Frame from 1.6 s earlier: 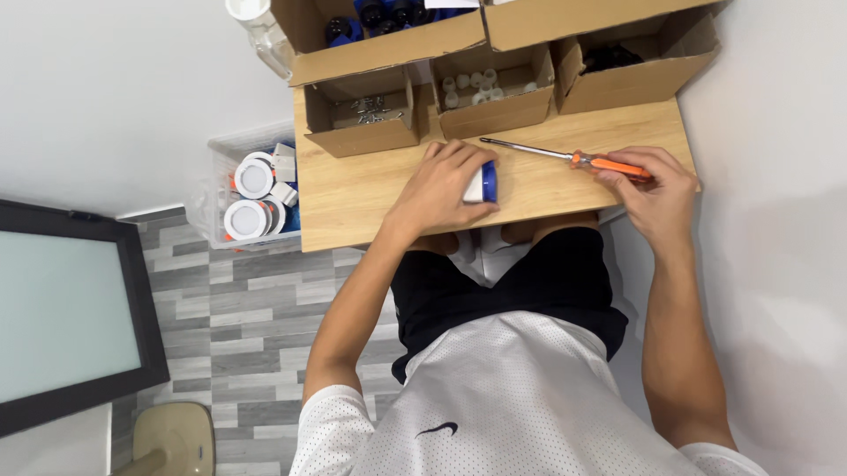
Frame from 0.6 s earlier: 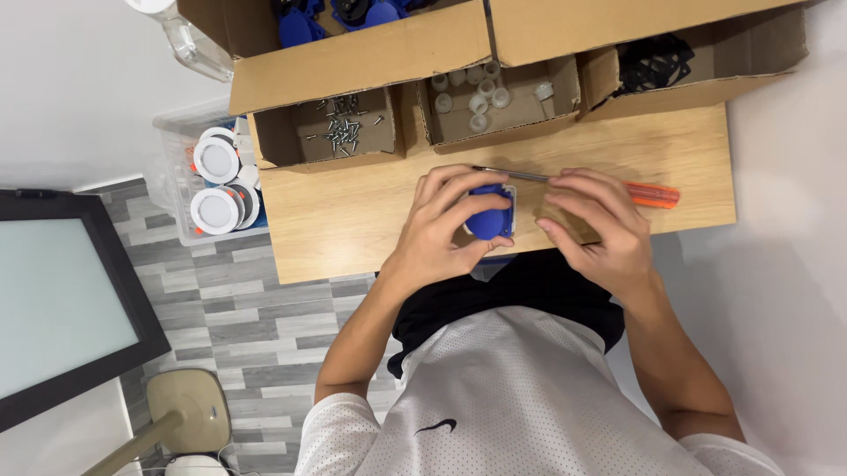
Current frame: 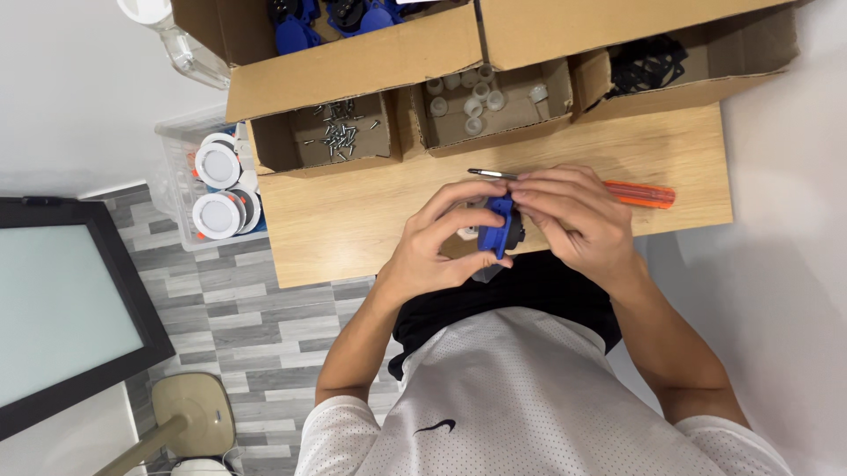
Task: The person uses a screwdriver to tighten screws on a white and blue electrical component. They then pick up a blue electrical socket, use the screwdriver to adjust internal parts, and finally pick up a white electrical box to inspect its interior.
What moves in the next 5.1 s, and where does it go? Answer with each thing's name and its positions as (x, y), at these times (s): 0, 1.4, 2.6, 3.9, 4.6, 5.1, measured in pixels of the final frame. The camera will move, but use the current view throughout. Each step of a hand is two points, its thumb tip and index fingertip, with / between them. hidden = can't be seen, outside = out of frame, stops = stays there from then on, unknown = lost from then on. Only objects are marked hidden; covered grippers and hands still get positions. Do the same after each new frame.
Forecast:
orange-handled screwdriver: (573, 185) (572, 186) outside outside outside (527, 37)
blue and black socket with flip lid: (500, 226) (118, 315) (157, 24) outside outside (138, 6)
left hand: (511, 256)/(507, 218) (113, 459)/outside outside outside outside outside
right hand: (519, 199)/(513, 196) (544, 191)/(550, 174) outside outside outside outside/(480, 30)

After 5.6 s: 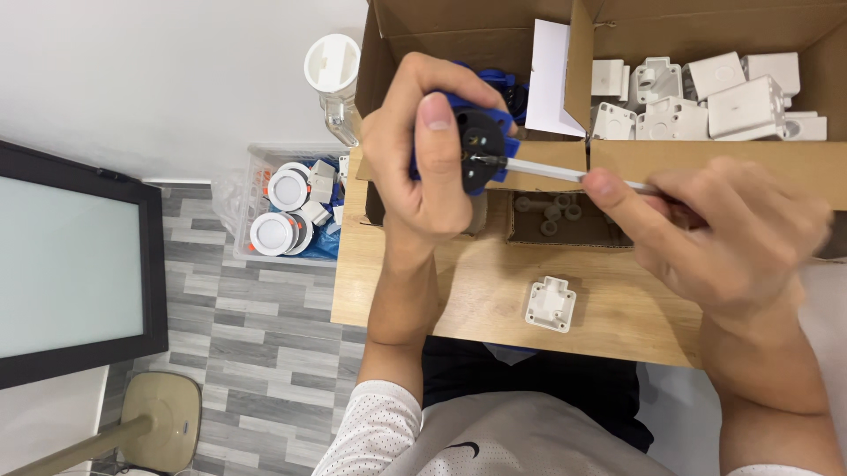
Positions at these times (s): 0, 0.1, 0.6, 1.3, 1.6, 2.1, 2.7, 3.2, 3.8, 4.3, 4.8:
orange-handled screwdriver: (622, 186) (617, 185) (637, 158) (635, 193) (628, 192) (604, 178) (819, 118) (727, 191) (701, 192) (722, 199) (776, 186)
blue and black socket with flip lid: (474, 145) (469, 146) (475, 127) (477, 150) (479, 151) (466, 132) (499, 58) (658, 84) (633, 117) (637, 136) (625, 144)
left hand: (434, 101)/(488, 103) (432, 102)/(484, 104) (433, 88)/(479, 82) (437, 114)/(488, 99) (436, 110)/(491, 107) (433, 90)/(475, 87) (503, 97)/outside (629, 107)/(638, 49) (616, 71)/(692, 62) (603, 73)/(676, 89) (610, 73)/(688, 125)
right hand: (647, 175)/(589, 177) (654, 163)/(586, 176) (705, 143)/(619, 146) (705, 165)/(608, 183) (687, 169)/(593, 191) (628, 160)/(577, 163) (805, 120)/(816, 67) (635, 173)/(714, 85) (623, 150)/(664, 112) (641, 191)/(677, 124) (716, 176)/(704, 118)

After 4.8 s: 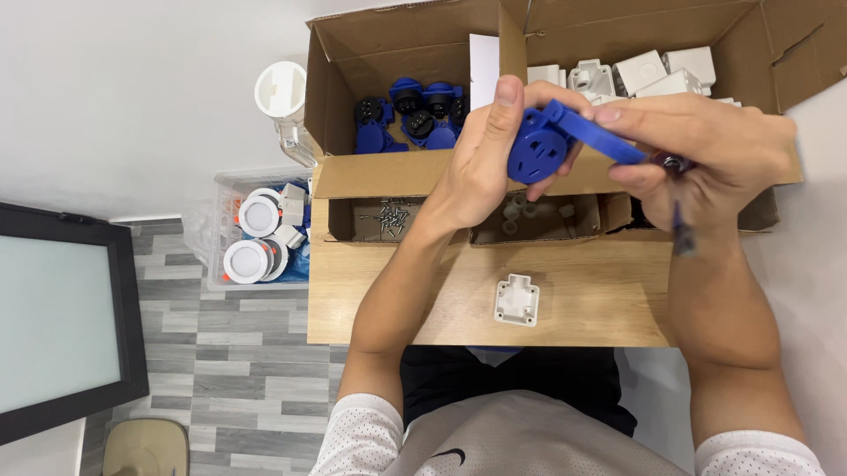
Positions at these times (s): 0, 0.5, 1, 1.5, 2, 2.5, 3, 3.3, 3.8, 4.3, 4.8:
orange-handled screwdriver: (676, 172) (734, 146) (616, 211) (612, 214) (653, 199) (659, 197) (676, 196) (670, 196) (667, 202) (668, 195) (661, 197)
blue and black socket with flip lid: (543, 145) (547, 152) (542, 167) (544, 156) (533, 140) (551, 151) (558, 154) (566, 160) (555, 151) (559, 151) (548, 155)
left hand: (510, 84)/(594, 123) (512, 91)/(575, 147) (503, 107)/(586, 137) (524, 140)/(582, 105) (568, 175)/(557, 83) (591, 201)/(567, 92) (577, 193)/(565, 113) (576, 187)/(572, 114) (559, 182)/(558, 104) (567, 194)/(562, 126) (546, 182)/(552, 103)
right hand: (624, 167)/(611, 116) (661, 137)/(642, 139) (541, 210)/(577, 149) (548, 180)/(575, 145) (592, 174)/(613, 105) (593, 158)/(611, 115) (608, 177)/(621, 102) (605, 181)/(615, 107) (592, 178)/(623, 133) (606, 173)/(608, 99) (595, 168)/(603, 131)

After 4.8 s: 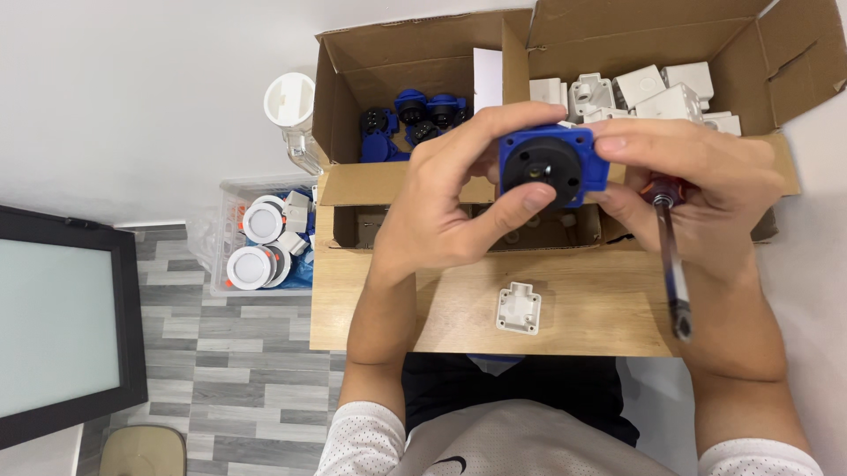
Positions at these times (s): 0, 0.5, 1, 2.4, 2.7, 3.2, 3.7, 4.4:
orange-handled screwdriver: (662, 209) (675, 200) (669, 208) (684, 215) (686, 215) (537, 314) (521, 304) (585, 258)
blue and black socket with flip lid: (552, 167) (560, 161) (564, 159) (560, 162) (526, 145) (420, 79) (415, 143) (415, 143)
white plastic electrical box: (519, 309) (519, 309) (519, 309) (519, 309) (519, 309) (519, 309) (513, 310) (518, 237)
left hand: (550, 193)/(556, 117) (558, 193)/(572, 151) (564, 207)/(550, 89) (568, 206)/(566, 120) (507, 174)/(526, 131) (450, 91)/(376, 108) (397, 86)/(368, 128) (457, 127)/(444, 131)
right hand: (597, 180)/(606, 145) (625, 173)/(614, 103) (609, 181)/(616, 129) (608, 175)/(613, 174) (607, 182)/(617, 161) (521, 337)/(501, 306) (531, 324)/(505, 303) (540, 283)/(524, 200)

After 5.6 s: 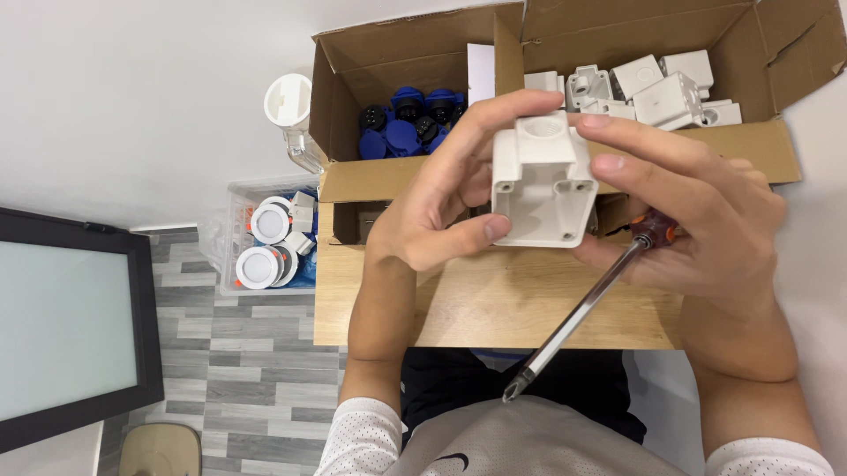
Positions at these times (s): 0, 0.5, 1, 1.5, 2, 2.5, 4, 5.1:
orange-handled screwdriver: (635, 246) (629, 237) (619, 237) (613, 235) (609, 236) (609, 234) (607, 232) (627, 222)
white plastic electrical box: (543, 182) (520, 162) (506, 125) (491, 119) (484, 122) (482, 123) (479, 131) (480, 130)
left hand: (513, 222)/(548, 102) (484, 204)/(523, 85) (468, 162)/(491, 60) (461, 153)/(486, 57) (458, 155)/(484, 55) (458, 160)/(485, 56) (461, 180)/(485, 62) (535, 213)/(471, 64)
right hand: (563, 229)/(604, 159) (569, 203)/(594, 156) (550, 203)/(585, 154) (547, 202)/(578, 154) (546, 199)/(576, 154) (546, 198)/(578, 151) (545, 194)/(575, 149) (566, 182)/(596, 131)

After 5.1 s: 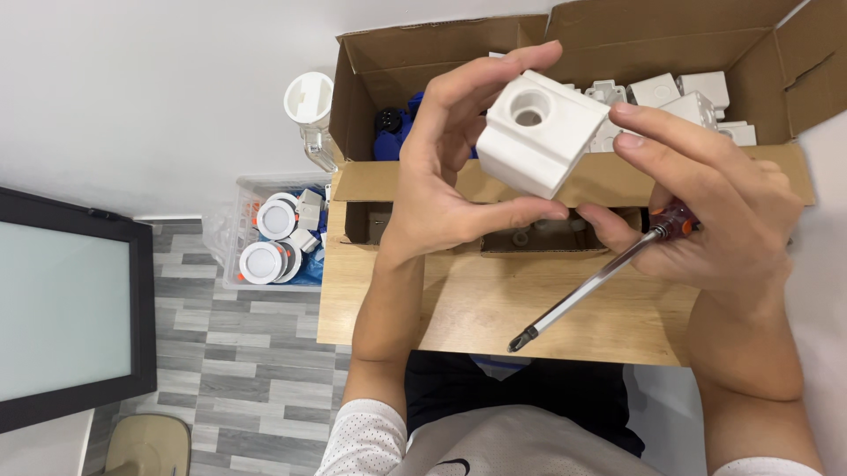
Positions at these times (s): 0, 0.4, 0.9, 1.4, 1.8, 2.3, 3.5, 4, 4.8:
orange-handled screwdriver: (652, 235) (657, 237) (654, 236) (652, 235) (650, 233) (691, 220) (668, 189) (667, 185) (666, 182)
white plastic electrical box: (541, 135) (548, 152) (534, 161) (552, 163) (552, 163) (565, 160) stops
left hand: (567, 221)/(516, 71) (574, 211)/(545, 97) (564, 203)/(533, 83) (567, 192)/(547, 116) (569, 186)/(549, 120) (575, 171)/(575, 124) (584, 168)/(589, 122) (579, 167)/(590, 121) (572, 163)/(590, 120)
right hand: (592, 193)/(626, 145) (596, 202)/(632, 140) (593, 206)/(627, 141) (592, 202)/(627, 139) (593, 200)/(625, 138) (625, 186)/(629, 108) (593, 192)/(620, 116) (589, 190)/(618, 120) (586, 191)/(615, 116)

